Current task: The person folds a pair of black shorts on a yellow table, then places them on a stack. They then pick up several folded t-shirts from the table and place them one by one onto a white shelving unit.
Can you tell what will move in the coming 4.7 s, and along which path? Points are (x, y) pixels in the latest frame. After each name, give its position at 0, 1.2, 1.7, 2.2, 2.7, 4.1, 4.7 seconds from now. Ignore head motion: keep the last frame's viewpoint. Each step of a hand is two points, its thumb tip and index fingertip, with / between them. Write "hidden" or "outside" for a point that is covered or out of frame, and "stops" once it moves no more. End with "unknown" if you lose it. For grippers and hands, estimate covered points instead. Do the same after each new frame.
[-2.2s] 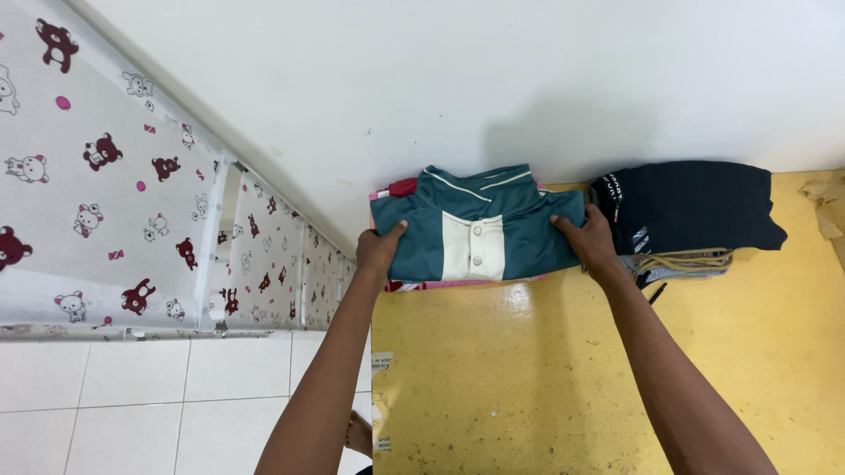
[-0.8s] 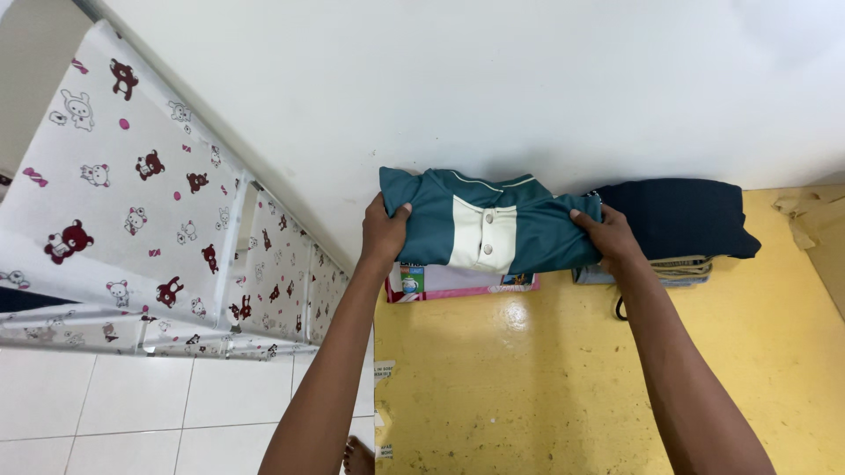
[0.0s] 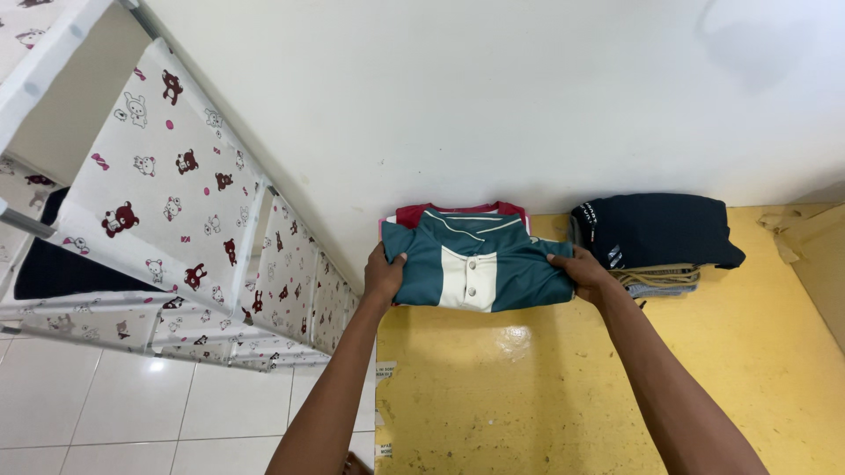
teal and cream polo shirt: (473, 265) (444, 337) (366, 404) outside outside outside outside
left hand: (404, 254)/(395, 245) (342, 327)/(310, 283) (242, 384)/(197, 330) (178, 457)/(127, 404) outside outside outside
right hand: (549, 254)/(550, 253) (561, 336)/(572, 297) (513, 402)/(515, 366) outside/(452, 466) outside outside outside

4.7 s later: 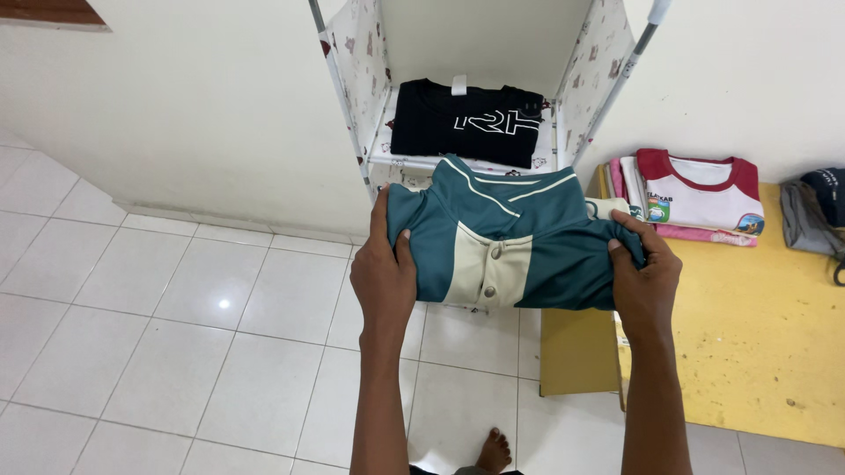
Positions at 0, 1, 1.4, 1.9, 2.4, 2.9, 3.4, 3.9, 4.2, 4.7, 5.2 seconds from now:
teal and cream polo shirt: (502, 243) (455, 137) (457, 90) (464, 112) (466, 122) (468, 131) (471, 129) (467, 120) stops
left hand: (405, 233)/(383, 188) (387, 117)/(378, 80) (392, 72)/(385, 33) (396, 93)/(389, 60) (468, 120)/(470, 95) (432, 113)/(423, 83) (410, 96)/(410, 90) (413, 95)/(411, 76) (467, 117)/(467, 96) (437, 108)/(421, 80) (424, 111)/(412, 88)
right hand: (612, 242)/(615, 213) (549, 139)/(550, 114) (546, 88)/(543, 63) (546, 109)/(542, 89) (472, 120)/(482, 91) (528, 117)/(541, 105) (544, 86)/(549, 88) (533, 85)/(543, 82) (483, 107)/(491, 84) (517, 108)/(550, 93) (502, 118)/(534, 100)

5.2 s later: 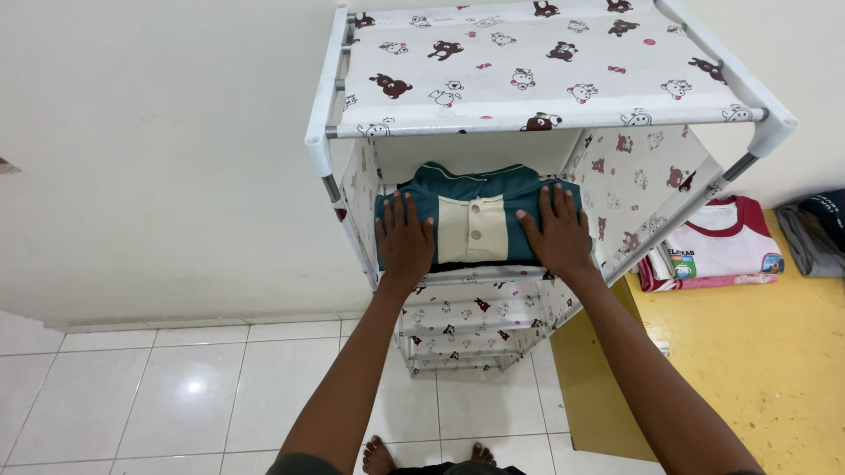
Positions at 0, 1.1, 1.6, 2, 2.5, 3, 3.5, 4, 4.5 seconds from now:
left hand: (430, 217)/(409, 190) (459, 238)/(447, 214) (514, 252)/(500, 230) (564, 326)/(541, 288) (657, 389)/(622, 335) outside outside (843, 316)/(787, 282) (753, 278)/(712, 273)
right hand: (520, 213)/(547, 185) (538, 229)/(547, 206) (597, 251)/(577, 255) (648, 323)/(645, 306) (826, 448)/(835, 403) outside outside outside outside

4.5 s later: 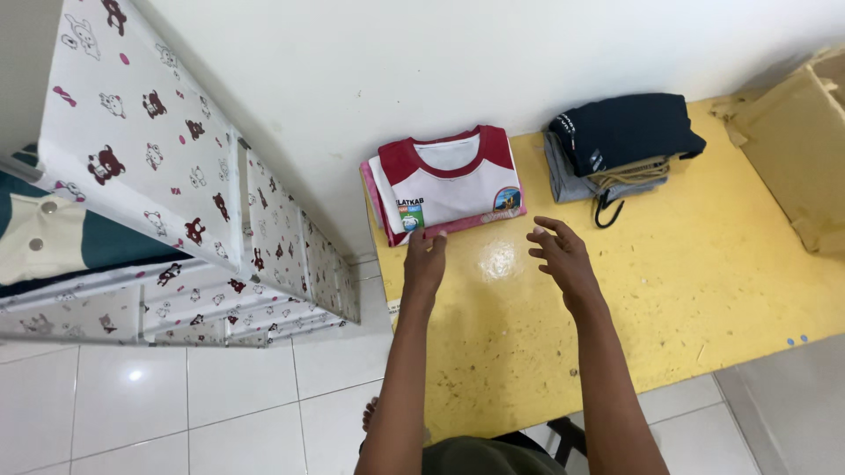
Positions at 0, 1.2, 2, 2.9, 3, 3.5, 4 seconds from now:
white t-shirt with red shoulders: (452, 181) (445, 178) (443, 165) (455, 164) (464, 156) (489, 173) (471, 216)
left hand: (443, 233)/(425, 228) (400, 195)/(402, 202) (400, 181)/(404, 186) (399, 156)/(394, 156) (403, 148)/(397, 148) (405, 167)/(398, 165) (371, 209)/(369, 200)
right hand: (537, 229)/(535, 222) (494, 181)/(501, 191) (495, 157)/(498, 170) (498, 145)/(500, 131) (510, 139)/(511, 129) (560, 139)/(553, 131) (552, 179)/(545, 170)

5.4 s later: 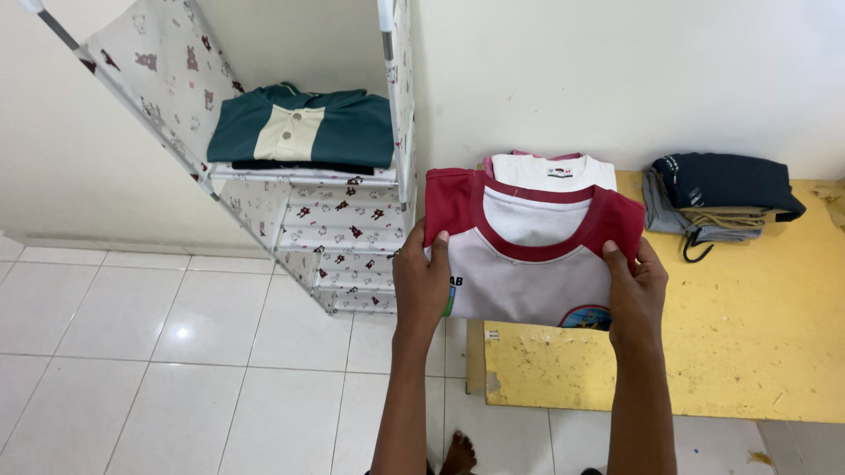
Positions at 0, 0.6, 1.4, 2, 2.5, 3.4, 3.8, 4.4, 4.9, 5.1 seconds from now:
white t-shirt with red shoulders: (531, 253) (455, 253) (257, 239) (291, 167) (302, 117) (322, 132) (314, 128) (322, 133) stops
left hand: (444, 229)/(440, 215) (361, 243)/(356, 226) (158, 228)/(173, 222) (216, 151)/(220, 150) (241, 97)/(241, 86) (272, 96)/(256, 68) (302, 119)/(298, 103) (305, 122)/(300, 105) (294, 104)/(279, 92) (296, 102)/(276, 81)
right hand: (609, 242)/(609, 227) (531, 230)/(529, 218) (325, 215)/(335, 200) (355, 148)/(364, 144) (356, 97)/(363, 90) (372, 114)/(384, 113) (345, 99)/(370, 73) (330, 108)/(366, 80) (331, 114)/(368, 90) (331, 115)/(368, 91)

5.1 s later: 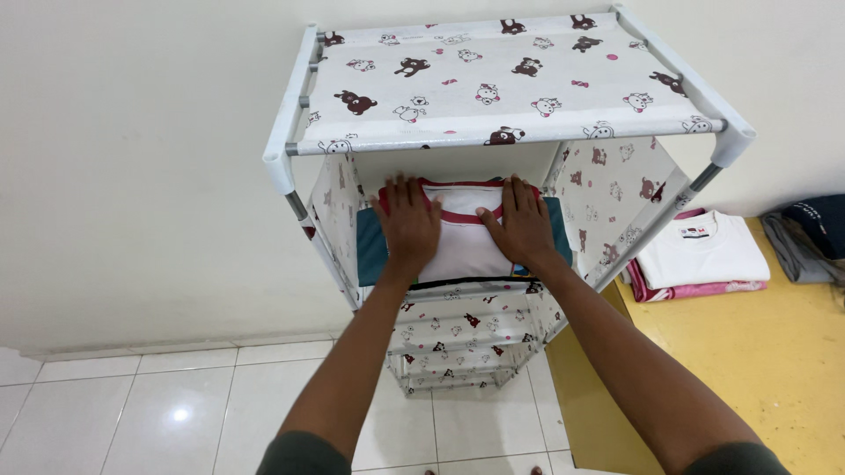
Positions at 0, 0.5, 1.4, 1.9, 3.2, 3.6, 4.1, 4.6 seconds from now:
left hand: (440, 200)/(410, 178) (454, 223)/(420, 193) (452, 222)/(419, 192) (457, 224)/(422, 192) (402, 258)/(421, 229) (399, 255)/(406, 220) (418, 256)/(429, 218) (462, 248)/(453, 218)
right hand: (482, 211)/(511, 178) (479, 210)/(507, 173) (494, 233)/(517, 199) (500, 196)/(525, 179) (533, 269)/(514, 227) (536, 250)/(507, 219) (507, 258)/(505, 219) (538, 261)/(533, 236)

